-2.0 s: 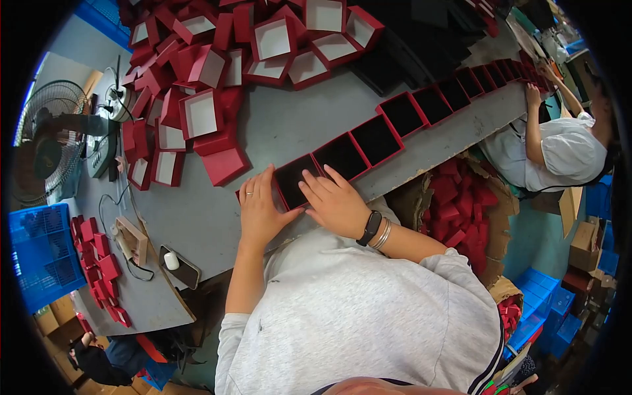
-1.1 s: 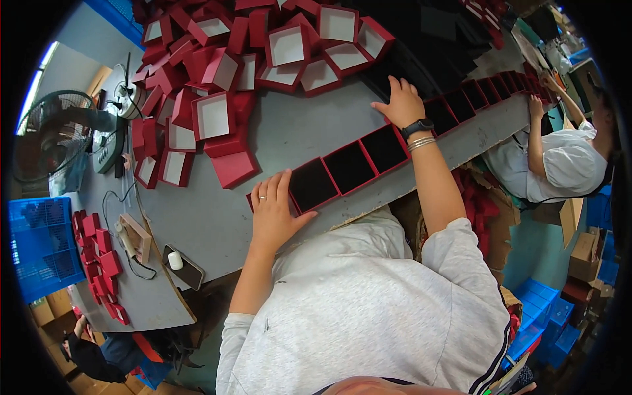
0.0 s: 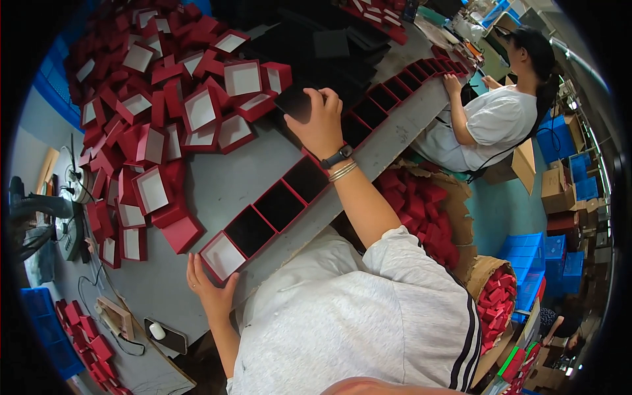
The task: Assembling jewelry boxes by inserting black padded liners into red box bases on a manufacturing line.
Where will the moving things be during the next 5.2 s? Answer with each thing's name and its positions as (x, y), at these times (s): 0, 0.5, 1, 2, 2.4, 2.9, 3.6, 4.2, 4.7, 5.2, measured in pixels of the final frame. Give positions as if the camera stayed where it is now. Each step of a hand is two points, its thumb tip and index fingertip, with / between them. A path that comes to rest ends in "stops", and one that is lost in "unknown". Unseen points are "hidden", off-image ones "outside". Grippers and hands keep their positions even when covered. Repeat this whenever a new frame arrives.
black padded liner: (297, 103) (220, 263) (220, 261) (220, 259) (224, 255) stops
left hand: (235, 276)/(196, 254) (234, 273)/(191, 246) (234, 277)/(198, 249) (235, 278)/(200, 254) (238, 272)/(204, 250) (233, 273)/(204, 250) (238, 274)/(224, 274) (239, 268)/(215, 247) (238, 265)/(216, 246) (233, 269)/(202, 259)
right hand: (289, 119)/(308, 90) (239, 284)/(214, 268) (235, 280)/(212, 263) (250, 287)/(226, 268) (261, 280)/(241, 266) (257, 274)/(241, 262) (240, 267)/(225, 241) (243, 266)/(225, 241) (250, 261)/(239, 256) (379, 339)/(395, 320)

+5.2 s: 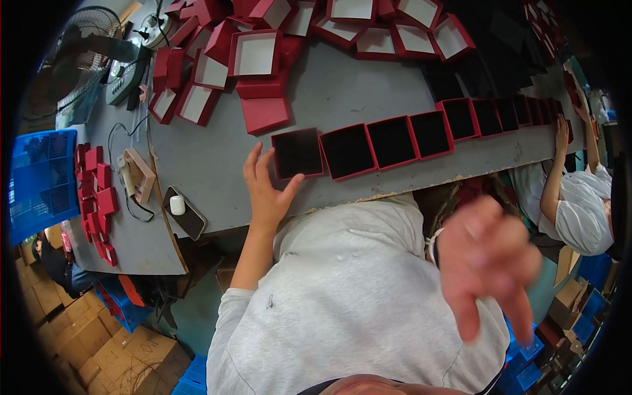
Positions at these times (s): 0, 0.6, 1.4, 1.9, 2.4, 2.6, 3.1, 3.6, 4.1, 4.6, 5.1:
red box base: (297, 154) (298, 154) (303, 154) (348, 147) stops
red box base: (266, 115) (266, 115) (226, 132) (273, 172) (297, 158) (300, 158) (304, 160) stops
black padded liner: (297, 153) (298, 153) (303, 153) (349, 145) (357, 147) (357, 147) (357, 145) stops
black padded liner: (443, 84) (443, 84) (443, 84) (443, 84) (443, 84) (443, 84) (443, 84) (440, 80) (418, 114) (305, 159) (304, 158)
left hand: (301, 177)/(274, 150) (292, 163)/(270, 138) (229, 135)/(206, 123) (251, 189)/(260, 159) (268, 160)/(258, 144) (293, 174)/(276, 153) (299, 190)/(285, 167) (301, 192)/(285, 165) (302, 194)/(287, 164) (306, 193)/(279, 158) (304, 188)/(278, 151)

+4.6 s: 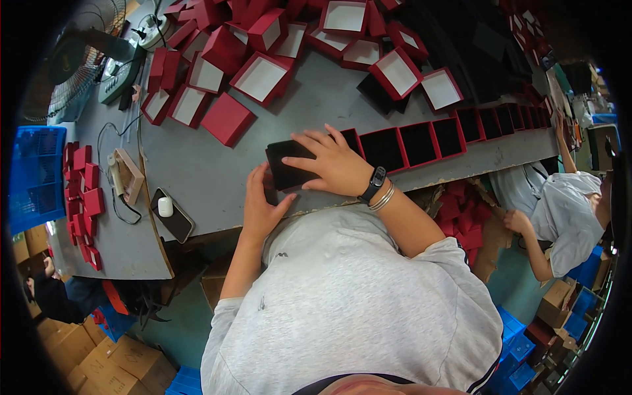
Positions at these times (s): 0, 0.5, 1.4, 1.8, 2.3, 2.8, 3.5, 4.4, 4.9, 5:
red box base: (293, 169) (291, 166) (292, 158) (294, 158) (294, 163) (295, 160) (294, 160) (293, 165) (309, 166) (310, 164)
black padded liner: (346, 143) (346, 143) (346, 143) (346, 143) (346, 143) (346, 143) (346, 143) (334, 150) (350, 152) (351, 151)
black padded liner: (292, 163) (291, 162) (292, 157) (292, 156) (290, 164) (292, 162) (292, 160) (295, 167) (307, 167) (305, 166)
left hand: (292, 196)/(267, 162) (290, 192)/(265, 155) (291, 179)/(276, 146) (288, 176)/(273, 145) (270, 153)/(266, 151) (271, 154)/(265, 153) (271, 148)/(265, 145) (278, 188)/(279, 159) (299, 186)/(291, 153) (296, 184)/(285, 153)
right hand: (305, 187)/(285, 161) (308, 191)/(282, 170) (316, 194)/(301, 178) (318, 190)/(302, 176) (315, 192)/(303, 179) (316, 192)/(304, 179) (296, 195)/(282, 164) (343, 188)/(340, 157) (357, 182)/(360, 164) (354, 183)/(358, 168)

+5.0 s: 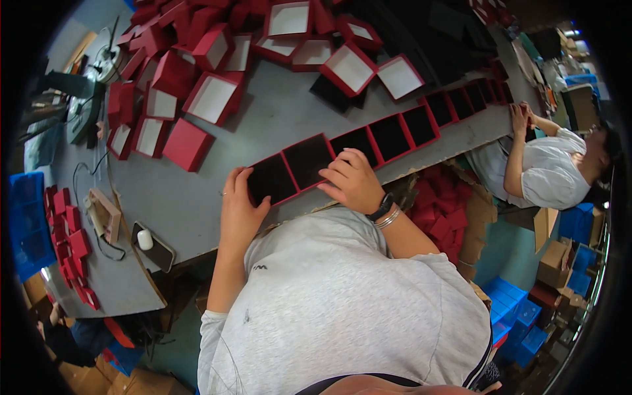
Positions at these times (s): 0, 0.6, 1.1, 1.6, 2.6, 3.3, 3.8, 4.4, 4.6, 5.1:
red box base: (309, 161) (344, 151) (376, 140) (372, 134) stops
red box base: (271, 181) (312, 167) (339, 155) (330, 146) stops
red box base: (349, 69) (349, 69) (349, 69) (273, 136) hidden (293, 170) (264, 183) (262, 194) stops
black padded liner: (309, 160) (345, 149) (374, 140) (370, 133) stops
black padded liner: (271, 180) (307, 168) (338, 155) (337, 151) (334, 142) stops
black padded liner: hidden hidden hidden (340, 89) (259, 158) (300, 177) (268, 188) stops
black padded liner: hidden hidden hidden (352, 63) (300, 187) (342, 168) (309, 171) (304, 169) stops
red box with black liner: (353, 148) (385, 141) (415, 134) (409, 133) stops
red box with black liner: (390, 137) (417, 132) (437, 126) stops
red box with black liner: (420, 125) (443, 123) (458, 118) stops
red box with black liner: (439, 109) (461, 107) (471, 105) stops
left hand: (265, 198)/(249, 170) (305, 188)/(283, 156) (327, 192)/(310, 147) (256, 193)/(219, 166) (238, 184)/(230, 161) (304, 202)/(288, 156) (273, 212)/(250, 175) (267, 214)/(265, 185) (268, 213)/(265, 184) (270, 214)/(284, 196)
right hand: (323, 189)/(323, 173) (347, 166)/(352, 155) (364, 133)/(370, 119) (298, 165)/(299, 158) (336, 184)/(318, 185) (361, 153)/(356, 156) (314, 183)/(311, 159) (311, 181)/(305, 159) (311, 181)/(306, 159) (314, 177)/(309, 156)

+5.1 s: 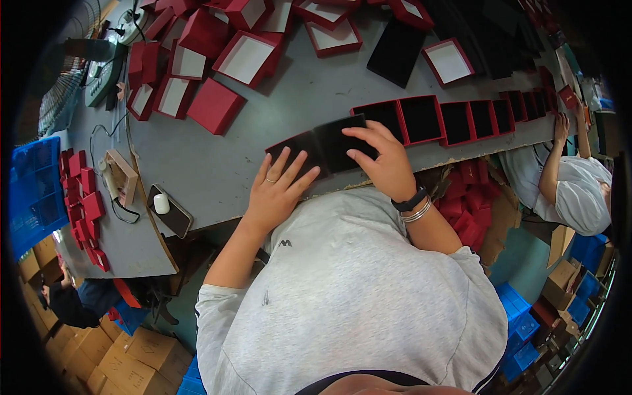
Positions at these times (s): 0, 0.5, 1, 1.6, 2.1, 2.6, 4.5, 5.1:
red box base: (294, 161) (293, 156) (291, 159) (291, 154) (299, 145) (338, 135) (382, 128) (382, 128)
red box base: (246, 58) (246, 58) (246, 58) (246, 58) (246, 58) (246, 58) (312, 163) (306, 158)
black padded liner: (295, 157) (293, 153) (295, 158) (292, 151) (301, 143) (338, 134) (382, 128) (382, 128)
black padded liner: (345, 143) (398, 126) (390, 132) (389, 132) (402, 131) (431, 125) (315, 158) (309, 154)
left hand: (299, 185)/(316, 169) (299, 189)/(311, 162) (313, 177)/(303, 139) (308, 179)/(308, 154) (316, 178)/(310, 141) (337, 166)/(315, 112) (307, 191)/(292, 143) (306, 185)/(287, 140)
right hand: (352, 152)/(349, 129) (403, 133)/(403, 112) (397, 138)/(392, 121) (397, 137)/(392, 124) (408, 136)/(403, 122) (435, 129)/(435, 115) (319, 184)/(315, 146) (324, 196)/(316, 163)

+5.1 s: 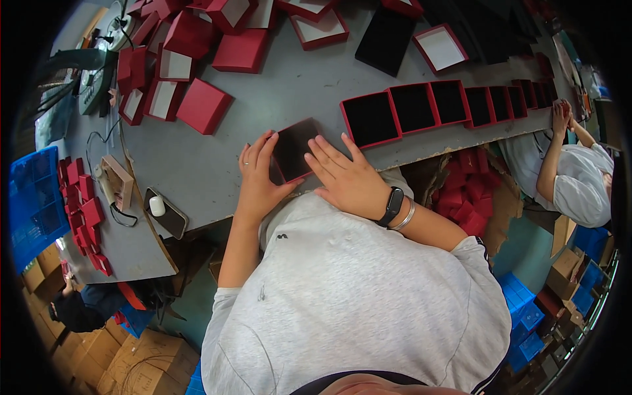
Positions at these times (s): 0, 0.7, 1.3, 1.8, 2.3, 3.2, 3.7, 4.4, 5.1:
red box base: (448, 102) (448, 102) (448, 102) (448, 102) (448, 102) (448, 102) (463, 101) stops
red box base: (412, 108) (412, 108) (412, 108) (412, 108) (412, 108) (412, 108) (429, 106) stops
red box base: (370, 119) (370, 119) (370, 119) (370, 119) (370, 119) (370, 119) (388, 115) stops
red box base: (298, 153) (305, 150) (313, 140) (311, 142) (325, 132) (312, 134) (337, 123) (342, 130) (342, 130)
red box base: (440, 48) (440, 48) (440, 48) (440, 48) (440, 48) (440, 48) (440, 48) (435, 38) (287, 149)
black padded liner: (448, 102) (448, 102) (448, 102) (448, 102) (448, 102) (448, 102) (463, 102) stops
black padded liner: (412, 108) (412, 108) (412, 108) (412, 108) (412, 108) (412, 108) (428, 107) (422, 110) hidden
black padded liner: (370, 119) (370, 119) (370, 119) (370, 119) (370, 119) (370, 119) (388, 114) stops
black padded liner: (298, 149) (305, 147) (313, 138) (310, 139) (326, 129) (312, 132) (337, 122) (342, 130) (342, 130)
red box with black liner: (478, 107) (478, 107) (478, 107) (478, 107) (478, 107) (478, 107) (491, 104) stops
red box with black liner: (499, 104) (499, 104) (499, 104) (499, 104) (499, 104) (499, 104) (517, 95) (509, 103) (509, 103)
red box with black liner: (516, 102) (516, 102) (516, 102) (516, 102) (516, 102) (516, 102) (531, 95) (525, 101) (525, 101)
red box with black liner: (526, 94) (526, 94) (526, 94) (526, 94) (526, 94) (526, 94) (538, 86) (535, 92) (535, 92)
left hand: (299, 181)/(278, 135) (302, 182)/(300, 152) (171, 392)/(92, 239) unknown
right hand: (318, 191)/(308, 157) (314, 165)/(306, 133) (320, 183)/(303, 163) (316, 181)/(301, 163) (307, 189)/(293, 169) (335, 177)/(329, 165) (356, 169)/(353, 155) (423, 56)/(425, 53) (368, 33)/(399, 30)

